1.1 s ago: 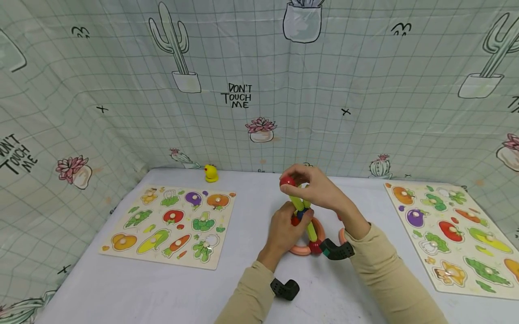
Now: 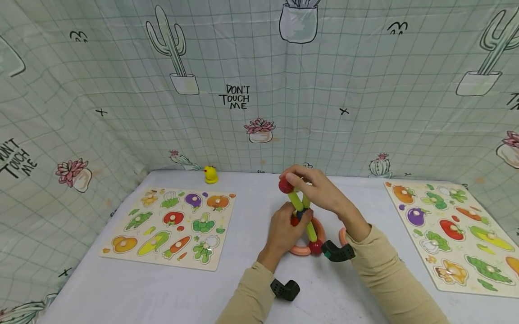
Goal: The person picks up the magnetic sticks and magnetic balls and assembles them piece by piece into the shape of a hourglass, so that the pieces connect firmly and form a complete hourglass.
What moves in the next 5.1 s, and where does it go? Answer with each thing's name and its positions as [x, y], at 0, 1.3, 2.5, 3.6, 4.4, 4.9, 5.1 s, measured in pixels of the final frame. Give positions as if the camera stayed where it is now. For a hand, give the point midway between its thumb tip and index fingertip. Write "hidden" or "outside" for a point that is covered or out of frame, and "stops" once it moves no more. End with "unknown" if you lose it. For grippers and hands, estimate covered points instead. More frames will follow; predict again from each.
green magnetic ball: hidden [296, 185] [297, 185] [299, 176] [301, 178] [309, 174] [310, 175]
right hand: [286, 179] [302, 172] [296, 187] [299, 175] [303, 175] [311, 172] [313, 172]

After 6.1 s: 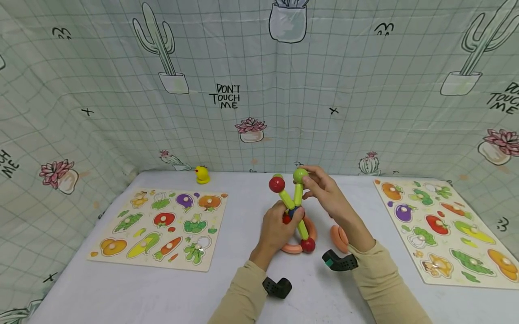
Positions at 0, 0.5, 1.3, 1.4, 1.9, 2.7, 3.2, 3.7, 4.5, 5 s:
curved salmon-pink magnetic stick: [336, 238] [336, 238] [336, 238] [336, 238] [336, 238] [336, 238] [331, 242] [325, 239] [332, 212] [331, 203]
right hand: [303, 173] [301, 177] [310, 183] [311, 188] [318, 208] [330, 229] [330, 236] [323, 237] [325, 208] [328, 198]

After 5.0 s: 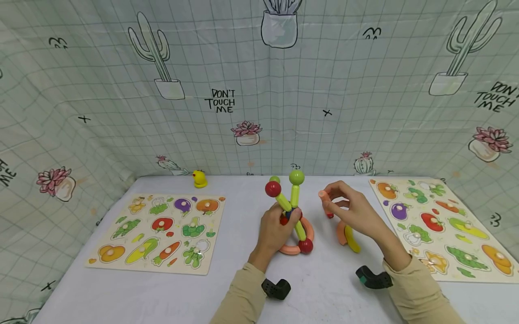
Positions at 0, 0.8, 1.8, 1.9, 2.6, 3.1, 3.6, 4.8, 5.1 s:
curved salmon-pink magnetic stick: [326, 202] [324, 188] [316, 167] [314, 164] [308, 156] [303, 154] [296, 154] [280, 167] [278, 172]
right hand: [324, 198] [325, 185] [318, 165] [317, 163] [311, 156] [304, 153] [296, 153] [277, 167] [276, 173]

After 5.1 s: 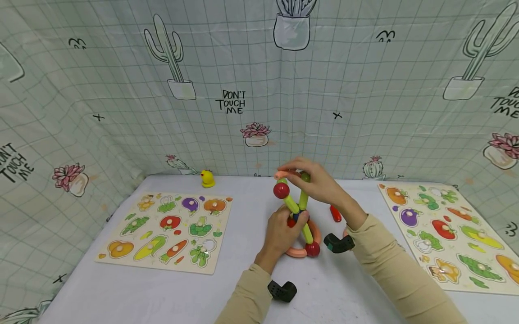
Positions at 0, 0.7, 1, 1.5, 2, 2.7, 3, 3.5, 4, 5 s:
short red magnetic stick: [335, 213] [335, 213] [335, 213] [335, 213] [335, 213] [335, 213] [335, 211] [337, 212] [334, 199] [320, 199]
right hand: [285, 175] [290, 176] [290, 176] [302, 166] [325, 183] [333, 202] [332, 209] [337, 204] [336, 190] [325, 196]

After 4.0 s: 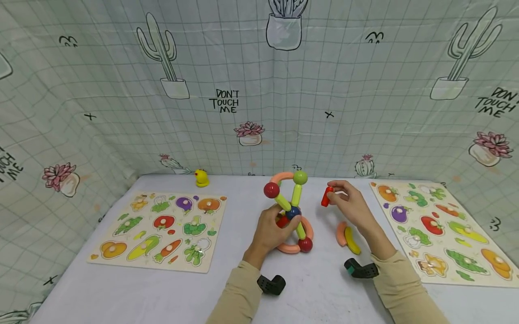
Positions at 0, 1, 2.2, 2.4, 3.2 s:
short red magnetic stick: [327, 196] [313, 197] [301, 202] stops
right hand: [328, 188] [317, 194] [304, 200] [304, 200] [313, 190]

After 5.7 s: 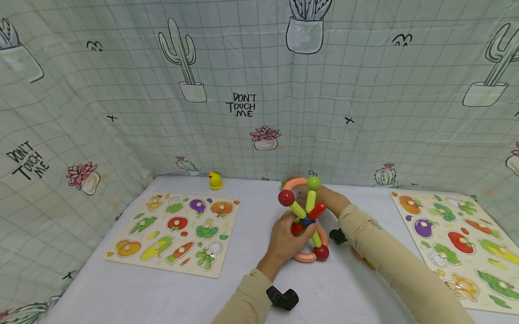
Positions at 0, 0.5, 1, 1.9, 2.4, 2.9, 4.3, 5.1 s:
green magnetic ball: hidden hidden hidden [323, 186] [327, 187] [332, 189] [327, 200] [327, 200]

